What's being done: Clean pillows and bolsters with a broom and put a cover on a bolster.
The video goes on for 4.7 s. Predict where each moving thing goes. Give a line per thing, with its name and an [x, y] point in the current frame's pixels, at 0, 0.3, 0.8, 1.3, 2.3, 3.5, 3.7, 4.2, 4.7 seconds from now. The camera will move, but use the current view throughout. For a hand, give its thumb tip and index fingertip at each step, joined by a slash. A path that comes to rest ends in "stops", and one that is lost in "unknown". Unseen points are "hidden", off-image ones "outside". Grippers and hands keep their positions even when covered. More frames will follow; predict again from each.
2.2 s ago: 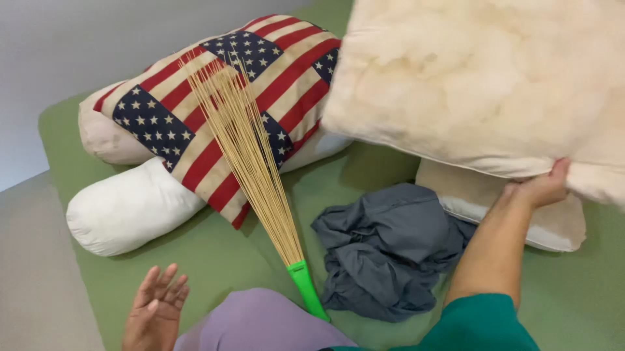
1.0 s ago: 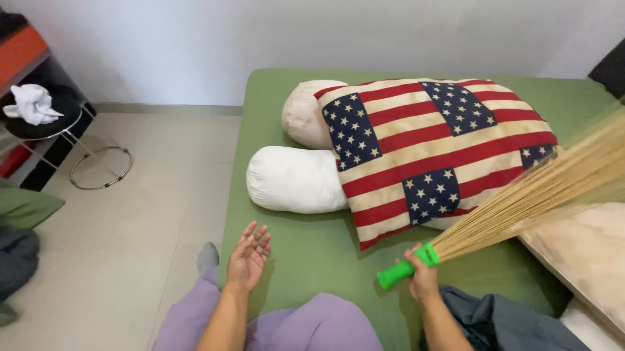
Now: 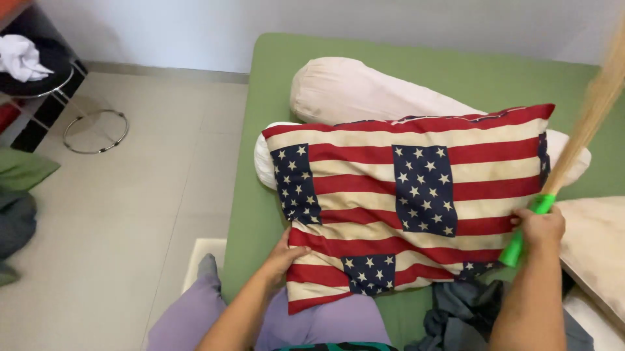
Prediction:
stick broom with green handle: [581, 137] [550, 191] [517, 155] [456, 152] [316, 121] [256, 216] [298, 168] [445, 142] [509, 196]
American flag pillow: [405, 200] [404, 204] [366, 156] [309, 167] [312, 163] [313, 168] [315, 167] [306, 167] [301, 168]
left hand: [308, 247]/[296, 225] [301, 252]/[303, 232] [230, 220]/[229, 201] [237, 257]/[229, 240] [237, 253]/[231, 239] [244, 267]/[229, 246] [245, 267]/[230, 246] [234, 257]/[222, 238] [226, 252]/[220, 238]
right hand: [515, 208]/[525, 206] [496, 227]/[496, 225] [497, 150]/[504, 156] [396, 219]/[413, 211] [349, 239]/[359, 225] [351, 261]/[357, 245] [340, 246]/[353, 234] [377, 223]/[395, 217] [412, 220]/[427, 217]

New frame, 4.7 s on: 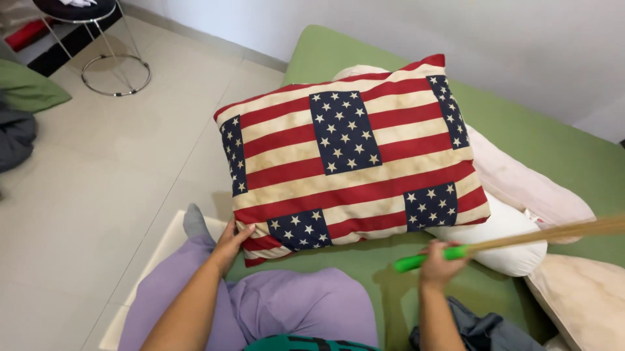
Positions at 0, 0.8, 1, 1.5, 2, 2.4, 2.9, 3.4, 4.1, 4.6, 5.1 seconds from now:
stick broom with green handle: [542, 236] [359, 151] [474, 152] [437, 154] [359, 146] [376, 133] [387, 136] [334, 126] [407, 146] [434, 141] [430, 134]
American flag pillow: [350, 164] [352, 166] [350, 164] [364, 166] [361, 163] [359, 163] [359, 163] [356, 164] [353, 169] stops
left hand: [253, 227]/[246, 213] [249, 230]/[243, 217] [250, 230]/[244, 217] [250, 231]/[246, 217] [246, 241]/[243, 216] [247, 241]/[242, 218] [249, 239]/[243, 217] [247, 231]/[243, 221] [244, 231]/[239, 220] [241, 229]/[236, 219] [239, 227]/[235, 218]
right hand: [435, 239]/[451, 240] [377, 268]/[393, 257] [384, 254]/[394, 252] [381, 251]/[397, 249] [375, 253]/[390, 244] [367, 251]/[381, 241] [377, 251]/[392, 245] [371, 253]/[387, 242] [386, 247]/[402, 239] [392, 245]/[406, 238] [392, 240]/[407, 235]

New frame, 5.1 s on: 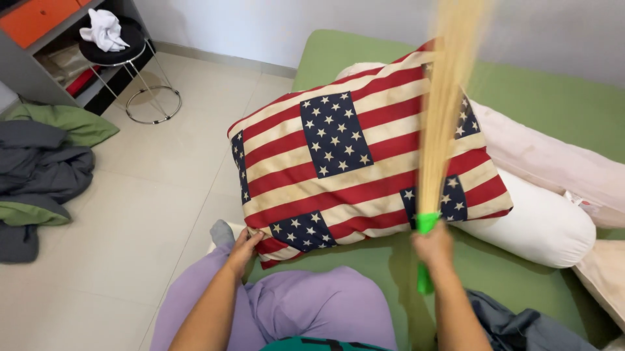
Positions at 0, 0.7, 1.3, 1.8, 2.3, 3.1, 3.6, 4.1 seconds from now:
stick broom with green handle: [442, 117] [582, 162] [614, 165] outside [623, 154] [432, 106] [430, 103] [393, 118]
American flag pillow: [363, 161] [368, 163] [363, 170] [410, 222] [361, 161] [365, 161] [370, 160] [370, 162]
left hand: [261, 232]/[258, 224] [256, 229]/[262, 229] [208, 188]/[183, 155] [204, 183]/[225, 171] [246, 209]/[245, 201] [265, 220]/[268, 221] [251, 208]/[260, 214] [227, 208]/[243, 204]
right hand: [414, 232]/[430, 225] [493, 218]/[510, 219] [564, 204]/[554, 214] outside [491, 208]/[522, 214] [408, 236]/[425, 227] [410, 217]/[433, 210] [399, 234]/[418, 225]

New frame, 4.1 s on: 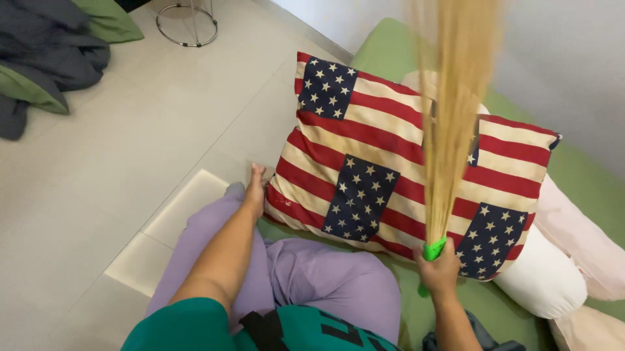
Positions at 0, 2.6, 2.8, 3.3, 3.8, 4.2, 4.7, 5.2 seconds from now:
stick broom with green handle: [451, 137] outside outside outside outside [622, 212] [584, 268] [528, 252]
American flag pillow: [408, 171] [435, 170] [591, 217] outside outside stops
white bolster: [542, 278] [542, 278] [542, 278] [542, 278] [542, 278] [542, 278] [442, 202] [418, 206]
right hand: [415, 247]/[435, 244] [595, 265]/[609, 271] outside outside [558, 298]/[596, 316] [573, 293]/[613, 300] [544, 286]/[596, 299] [483, 263]/[518, 268]

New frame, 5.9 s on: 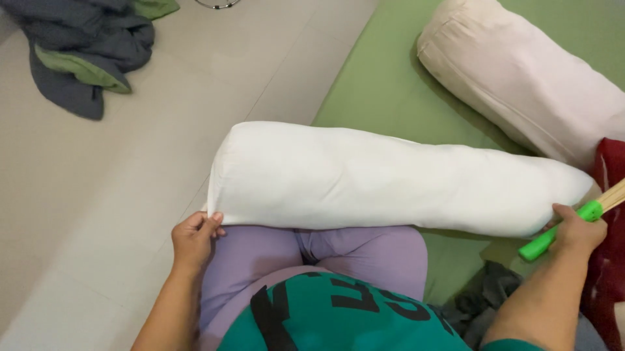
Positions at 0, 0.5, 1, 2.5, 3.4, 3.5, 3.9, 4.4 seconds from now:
stick broom with green handle: [605, 201] [562, 195] [528, 191] [450, 81] [332, 162] [353, 130] [362, 150] [361, 148]
white bolster: [395, 183] [370, 171] [373, 160] [496, 81] [492, 101] [491, 108] [490, 108] [506, 124]
left hand: [220, 214]/[218, 226] [240, 250]/[236, 249] [245, 170]/[211, 132] [294, 164]/[272, 131] [289, 159]/[270, 136] [288, 156]/[270, 136] [286, 156]/[270, 143] [286, 174]/[284, 150]

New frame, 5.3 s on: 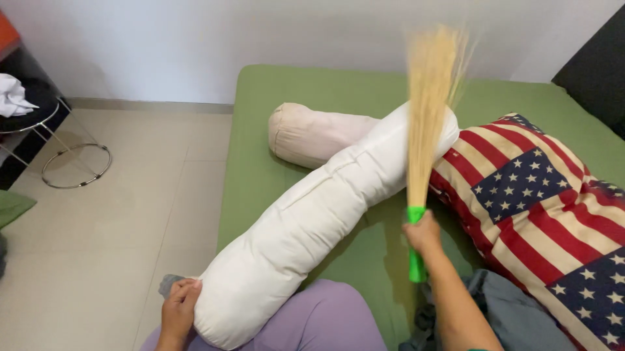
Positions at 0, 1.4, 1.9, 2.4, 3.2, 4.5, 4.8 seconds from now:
stick broom with green handle: [426, 137] [329, 135] [302, 206] [300, 210] [384, 90] [386, 131] [281, 208]
white bolster: [327, 210] [330, 214] [335, 234] [333, 238] [333, 225] [326, 200] [324, 201]
left hand: [198, 285]/[199, 284] [191, 294]/[191, 282] [188, 289]/[172, 275] [197, 288]/[174, 264] [197, 280]/[193, 269] [205, 296]/[204, 283] [200, 295]/[188, 287]
right hand: [406, 224]/[420, 218] [394, 235]/[407, 220] [388, 281]/[391, 261] [381, 294]/[382, 267] [419, 190]/[429, 181] [381, 239]/[395, 229] [367, 284]/[368, 259]

